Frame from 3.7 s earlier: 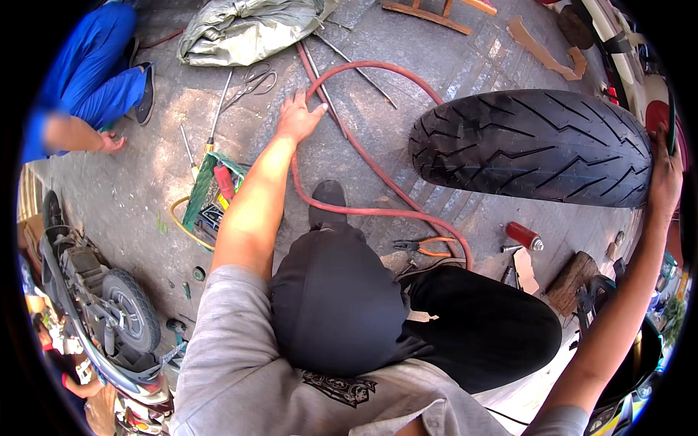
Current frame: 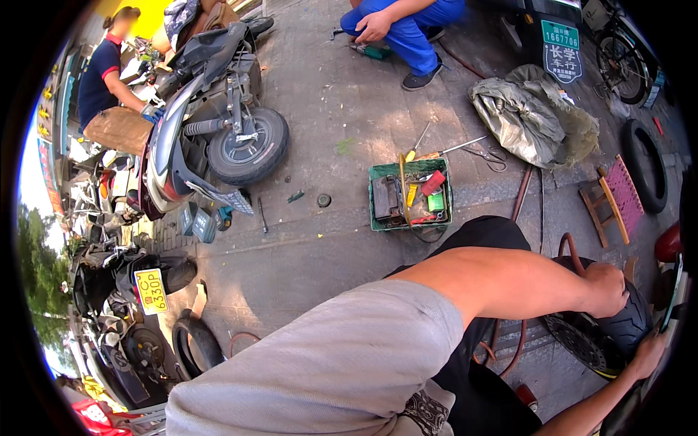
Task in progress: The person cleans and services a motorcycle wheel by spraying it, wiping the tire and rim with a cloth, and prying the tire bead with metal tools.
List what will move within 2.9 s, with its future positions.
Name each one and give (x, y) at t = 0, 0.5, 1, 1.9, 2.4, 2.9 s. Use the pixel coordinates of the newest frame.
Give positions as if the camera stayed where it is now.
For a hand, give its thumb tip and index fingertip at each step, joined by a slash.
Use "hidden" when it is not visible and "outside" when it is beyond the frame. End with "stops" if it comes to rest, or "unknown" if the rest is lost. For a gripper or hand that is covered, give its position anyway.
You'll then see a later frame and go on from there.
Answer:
motorcycle wheel with black tire: (598, 322) (602, 329) (592, 352) (600, 333) (601, 326) (584, 318)
red air hose: (521, 340) (533, 339) (547, 342) (567, 322) (529, 326) (569, 238)
orange-handled pliers: (484, 352) (484, 352) (484, 352) (483, 344) (521, 377) (649, 230)
left hand: (624, 291)/(612, 295) (631, 301)/(620, 300) (628, 319)/(631, 288) (629, 317)/(630, 288) (624, 314)/(619, 285) (624, 315)/(621, 288)

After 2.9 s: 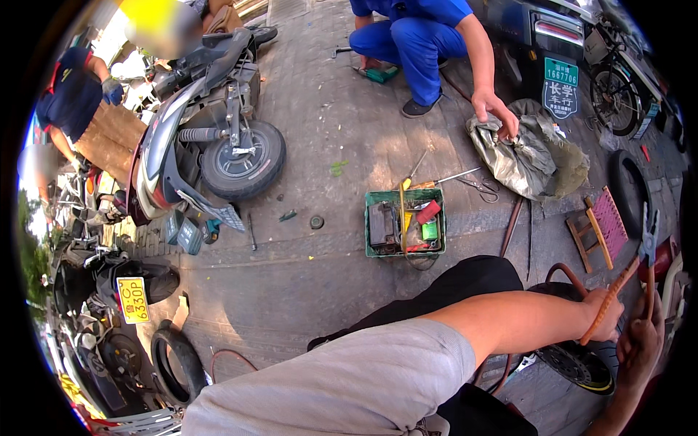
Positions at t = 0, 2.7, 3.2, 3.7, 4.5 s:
motorcycle wheel with black tire: (573, 343) (588, 334) (585, 339) stops
left hand: (611, 340)/(609, 315) (607, 307)/(605, 307) stops

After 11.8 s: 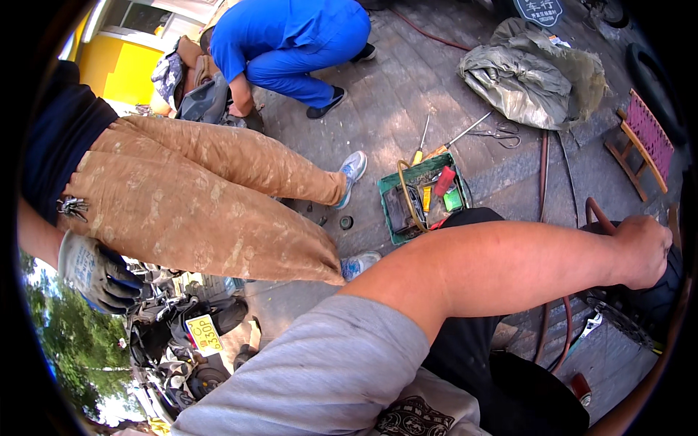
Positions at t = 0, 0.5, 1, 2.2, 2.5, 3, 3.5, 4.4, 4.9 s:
motorcycle wheel with black tire: (638, 292) (637, 295) (636, 292) (649, 310) (651, 315) (648, 318) (641, 308) (646, 291) (649, 306)
red air hose: (595, 211) (595, 212) (572, 315) (596, 320) (595, 323) (592, 321) (590, 321) (581, 319) (577, 326)
adjustable wrench with green handle: (580, 336) (580, 336) (580, 336) (580, 336) (580, 336) (580, 336) (580, 336) (584, 351) hidden
left hand: (656, 253)/(653, 255) (656, 253)/(654, 253) (654, 249)/(651, 249) (663, 232)/(650, 233) (664, 227)/(649, 235) (663, 211)/(650, 218) (671, 212)/(648, 221) (661, 189)/(642, 188) (667, 209)/(651, 205)

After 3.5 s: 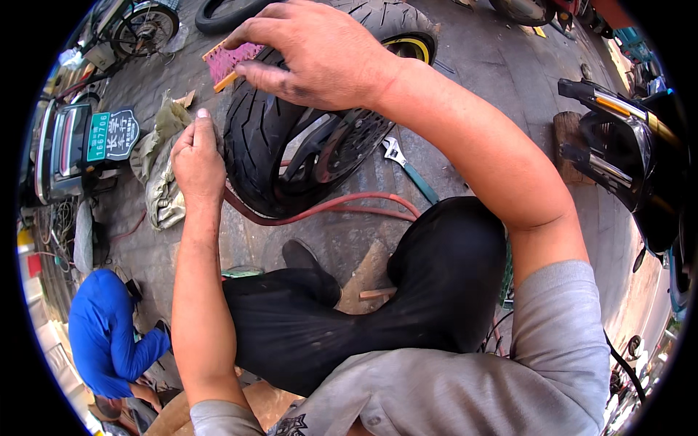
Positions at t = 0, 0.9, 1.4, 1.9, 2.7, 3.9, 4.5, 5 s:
motorcycle wheel with black tire: (322, 125) (322, 108) (319, 113) (305, 116) (321, 114) (314, 109) (321, 102) (319, 104)
red air hose: (311, 211) (327, 206) (323, 220) (310, 224) (323, 218) (315, 215) (325, 207) (319, 212)
adjustable wrench with green handle: (408, 169) (417, 163) hidden outside (384, 20) (405, 22) (447, 28) (413, 29)
left hand: (203, 111)/(216, 141) (191, 121)/(203, 136) (207, 110)/(216, 123) (217, 105)/(216, 108) (245, 89)/(247, 91) (227, 105)/(230, 103) (216, 142)/(218, 132) (230, 109)/(230, 108)
right hand: (258, 55)/(259, 36) (428, 179)/(436, 182) unknown

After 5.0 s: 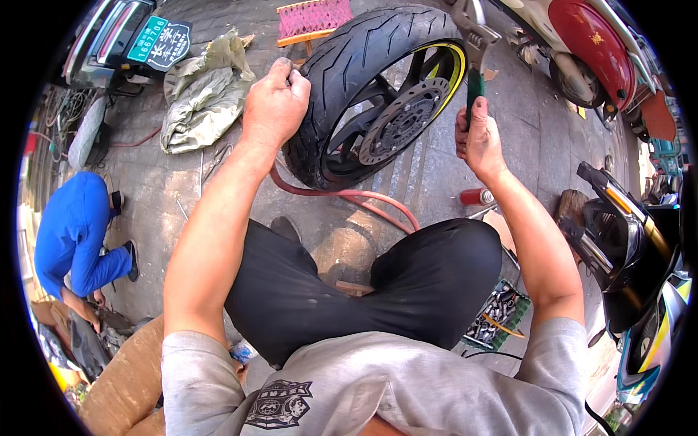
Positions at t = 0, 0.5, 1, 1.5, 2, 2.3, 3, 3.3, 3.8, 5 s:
motorcycle wheel with black tire: (373, 100) (373, 106) (374, 107) (366, 113) (391, 121) (388, 113) (375, 97) (376, 97) (378, 95) (405, 107)
red air hose: (338, 193) (337, 197) (341, 195) (333, 199) (373, 210) (389, 204) (374, 195) (375, 195) (376, 195) (385, 197)
adjustable wrench with green handle: (474, 71) (601, 70) (487, 146) (426, 190) stops
left hand: (295, 72)/(293, 71) (324, 57)/(320, 46) (330, 51)/(321, 45) (311, 55)/(300, 51) (343, 70)/(320, 89) (323, 57)/(301, 75) (274, 73)/(269, 53) (273, 73)/(270, 49) (273, 71)/(272, 51) (266, 68)/(269, 85)

